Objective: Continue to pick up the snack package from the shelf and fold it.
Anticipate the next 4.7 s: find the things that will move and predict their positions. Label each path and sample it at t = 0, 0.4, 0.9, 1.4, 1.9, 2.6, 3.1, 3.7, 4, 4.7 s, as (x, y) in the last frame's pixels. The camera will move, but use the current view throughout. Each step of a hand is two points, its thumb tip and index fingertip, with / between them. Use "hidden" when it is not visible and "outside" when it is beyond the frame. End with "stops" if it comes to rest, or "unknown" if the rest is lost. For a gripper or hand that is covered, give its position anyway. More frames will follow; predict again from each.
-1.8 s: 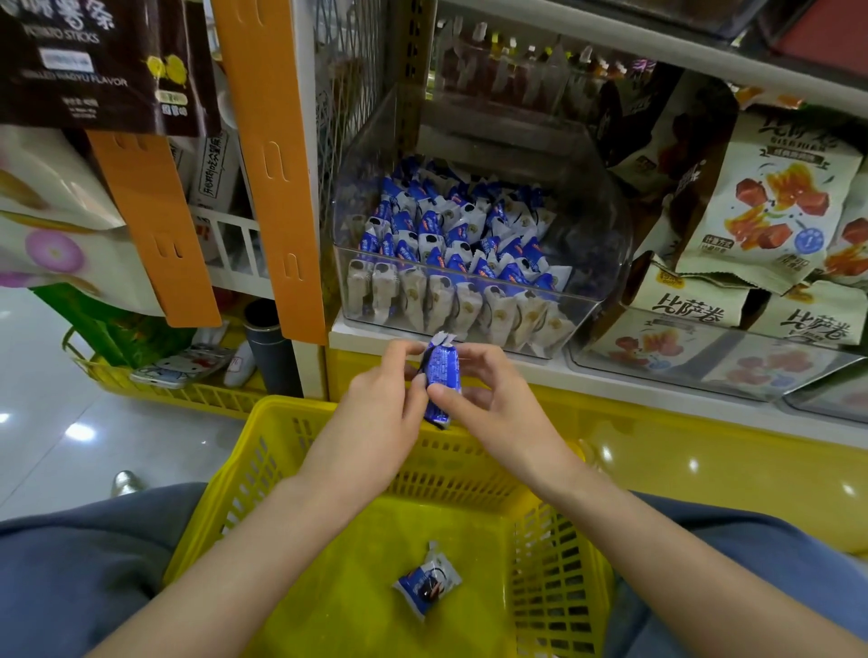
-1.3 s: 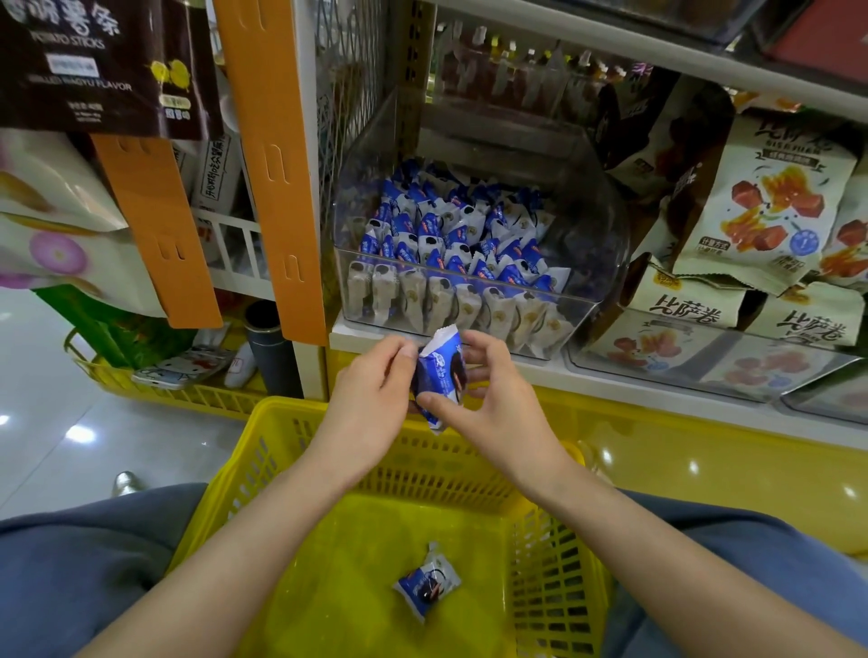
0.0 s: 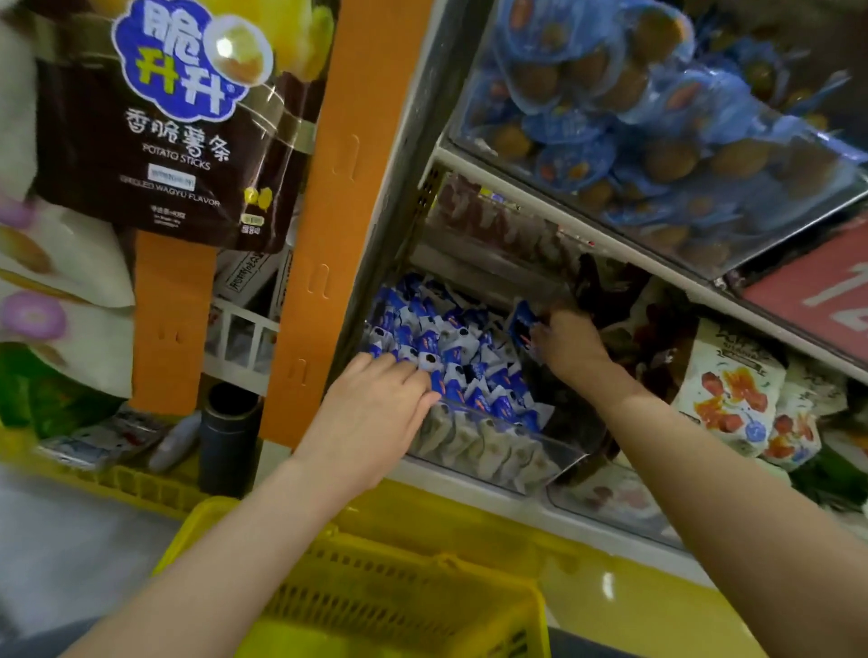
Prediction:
blue and white cookie packet: (523, 327) (511, 345) hidden hidden hidden hidden hidden hidden hidden hidden
blue and white cookie packet: hidden hidden hidden hidden (440, 248) (436, 486) (437, 517) (455, 500) (460, 512) (435, 572)
left hand: (434, 391)/(416, 403) (435, 391)/(422, 399) (426, 380)/(411, 394) (424, 381)/(411, 395) (433, 385)/(427, 392) (433, 476)/(438, 449) (419, 454)/(447, 473) (440, 483)/(432, 455) (444, 504)/(439, 485) (440, 501)/(451, 506)
right hand: (536, 323)/(540, 329) (505, 350)/(512, 353) (429, 275)/(425, 273) (400, 274)/(405, 279) (467, 224)/(465, 223) (456, 449)/(438, 451) (446, 475)/(442, 477) (453, 534)/(454, 484) (456, 506)/(458, 483) (439, 501)/(433, 507)

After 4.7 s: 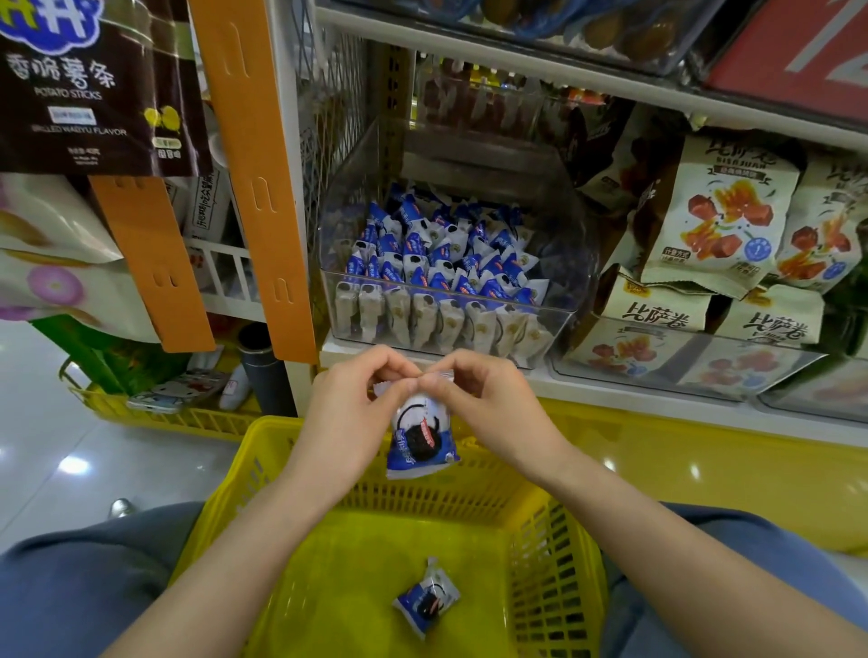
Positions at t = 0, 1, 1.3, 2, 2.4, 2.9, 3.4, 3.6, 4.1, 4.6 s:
blue and white cookie packet: (420, 431) (419, 376) (408, 360) (428, 380) (426, 394) (409, 391) (425, 368) (429, 370) (422, 376) (427, 340)
left hand: (419, 375)/(424, 375) (415, 352)/(420, 352) (389, 346)/(378, 327) (446, 384)/(433, 342) (415, 373)/(434, 368) (393, 357)/(412, 378) (412, 363)/(424, 343) (410, 349)/(429, 342) (390, 349)/(418, 351) (408, 347)/(413, 322)
right hand: (415, 374)/(412, 380) (411, 399)/(407, 358) (421, 376)/(444, 328) (441, 353)/(431, 352) (424, 371)/(423, 362) (400, 390)/(407, 355) (416, 371)/(435, 328) (396, 405)/(426, 334) (412, 378)/(409, 337) (434, 351)/(425, 338)

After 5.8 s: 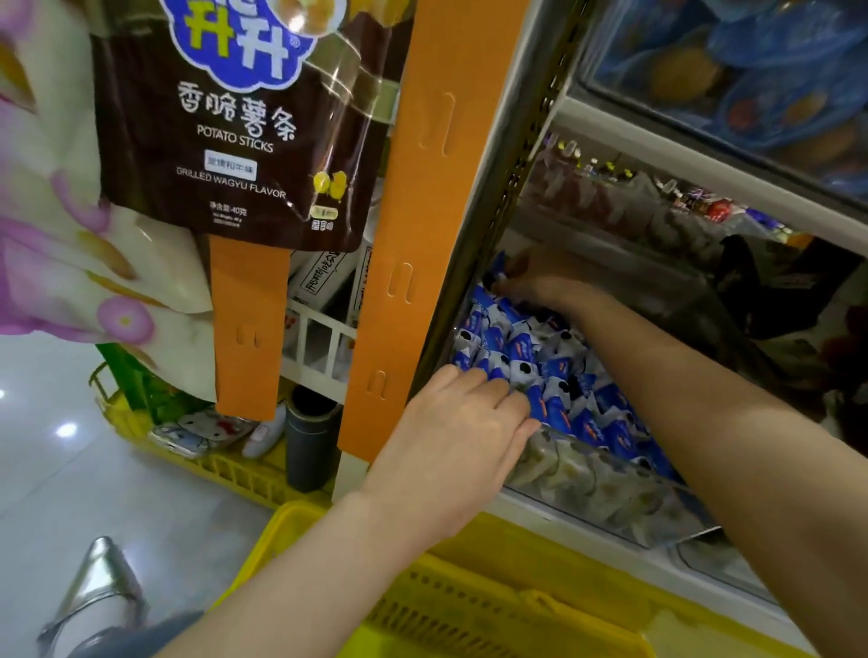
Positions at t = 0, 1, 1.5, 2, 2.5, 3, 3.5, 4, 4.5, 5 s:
blue and white cookie packet: hidden (512, 268) (571, 358) (537, 501) (542, 588) (566, 610) (548, 503) (550, 576) (557, 614) (569, 541)
left hand: (539, 408)/(522, 423) (537, 412)/(519, 429) (539, 426)/(559, 426) (540, 474)/(530, 450) (566, 542)/(558, 524) (562, 518)/(564, 549) (533, 483)/(531, 479) (541, 501)/(560, 514) (555, 519)/(562, 526) (594, 570)/(575, 527)
right hand: (489, 285)/(501, 287) (528, 263)/(526, 259) (597, 353)/(599, 330) (578, 510)/(579, 465) (557, 513)/(537, 533) (575, 548)/(568, 541) (589, 518)/(576, 517) (546, 557)/(546, 517) (583, 545)/(579, 545) (622, 491)/(573, 499)

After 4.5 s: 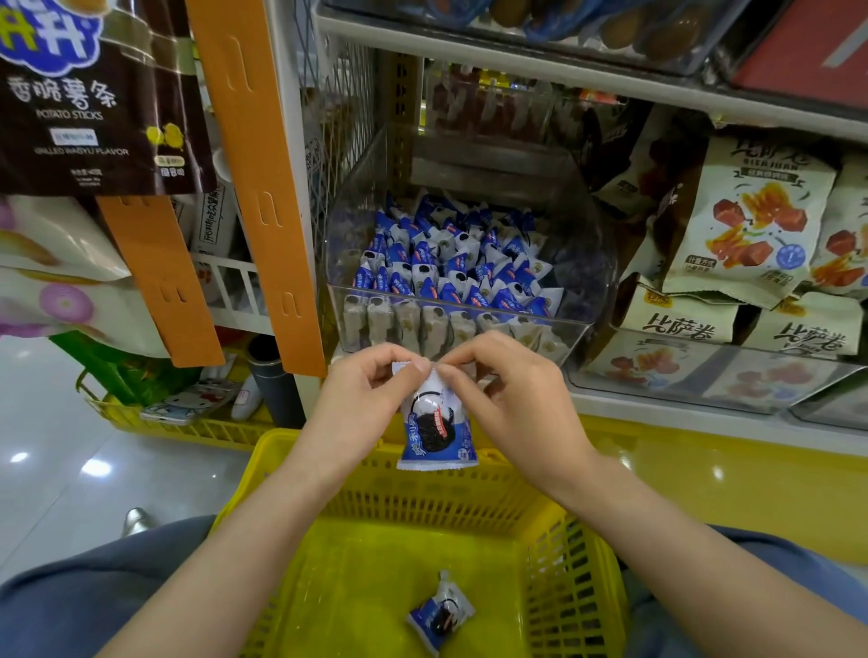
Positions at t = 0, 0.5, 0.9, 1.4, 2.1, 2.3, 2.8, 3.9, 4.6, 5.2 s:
blue and white cookie packet: (434, 419) (438, 370) (425, 373) (437, 375) (412, 374) (405, 357) (417, 393) (410, 367) (350, 313) (284, 224)
left hand: (425, 359)/(434, 363) (459, 384)/(446, 362) (424, 353)/(448, 347) (428, 358)/(435, 349) (424, 351)/(426, 338) (413, 344)/(415, 321) (411, 352)/(428, 364) (402, 346)/(413, 336) (377, 323)/(364, 279) (295, 235)/(290, 204)
right hand: (440, 367)/(442, 369) (466, 324)/(436, 340) (422, 375)/(427, 342) (456, 349)/(436, 343) (430, 363)/(423, 344) (413, 391)/(416, 359) (411, 399)/(417, 368) (424, 415)/(415, 373) (379, 347)/(374, 345) (426, 206)/(432, 209)

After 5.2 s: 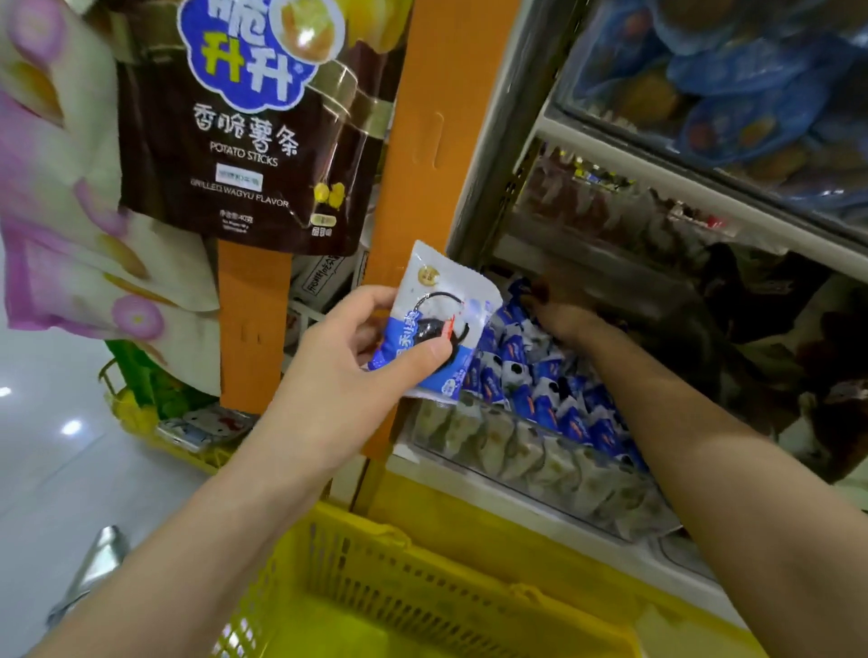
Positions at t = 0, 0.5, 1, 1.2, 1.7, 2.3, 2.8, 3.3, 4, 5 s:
blue and white cookie packet: (434, 324) (431, 345) (484, 454) (508, 445) (569, 420) (563, 448) (550, 257) (500, 281) hidden hidden
blue and white cookie packet: hidden (549, 265) (526, 375) (488, 445) (466, 435) (456, 412) (413, 351) (415, 350) (425, 350) (433, 346)
left hand: (450, 347)/(441, 298) (442, 332)/(433, 295) (486, 391)/(489, 386) (513, 427)/(513, 388) (484, 414)/(490, 389) (474, 396)/(467, 356) (430, 337)/(428, 314) (430, 332)/(425, 303) (436, 331)/(431, 310) (451, 327)/(443, 304)
right hand: (523, 293)/(525, 296) (555, 271)/(560, 267) (544, 375)/(530, 371) (526, 441)/(517, 434) (561, 417)/(545, 408) (552, 434)/(544, 451) (547, 258)/(557, 257) (505, 272)/(512, 287) (482, 288)/(494, 293) (499, 280)/(501, 274)

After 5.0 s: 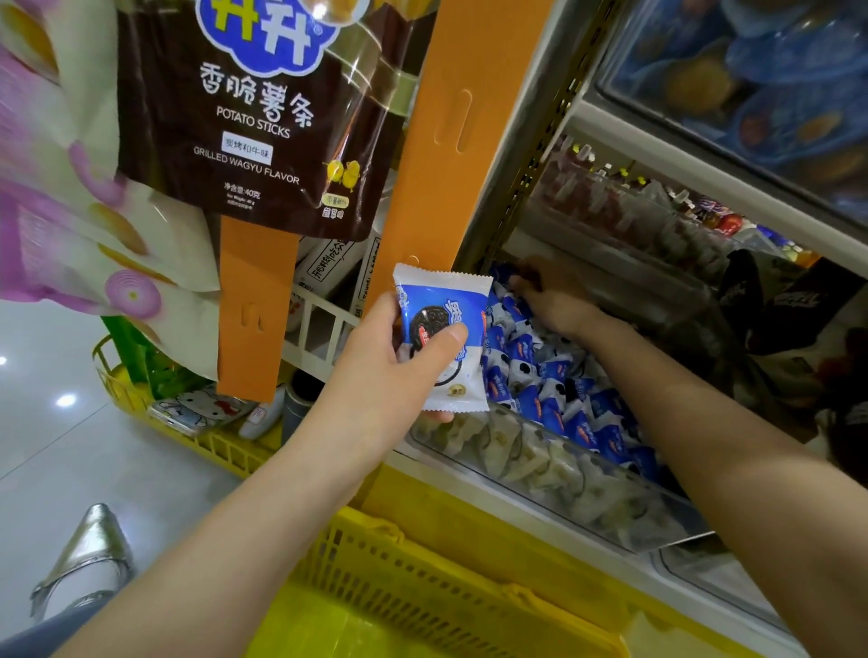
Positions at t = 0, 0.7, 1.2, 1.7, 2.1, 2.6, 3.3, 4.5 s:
blue and white cookie packet: (443, 339) (518, 449) (514, 545) (552, 461) (522, 533) (541, 529) (537, 480) (553, 506)
left hand: (463, 321)/(455, 296) (534, 449)/(533, 388) (524, 463)/(526, 494) (516, 469)/(519, 447) (524, 464)/(534, 491) (514, 480)/(511, 469) (510, 462)/(535, 445) (520, 488)/(539, 436)
right hand: (509, 275)/(510, 268) (535, 422)/(537, 413) (535, 499)/(539, 499) (604, 474)/(601, 466) (531, 513)/(541, 491) (574, 498)/(575, 500) (561, 520)/(560, 507) (533, 506)/(555, 481)

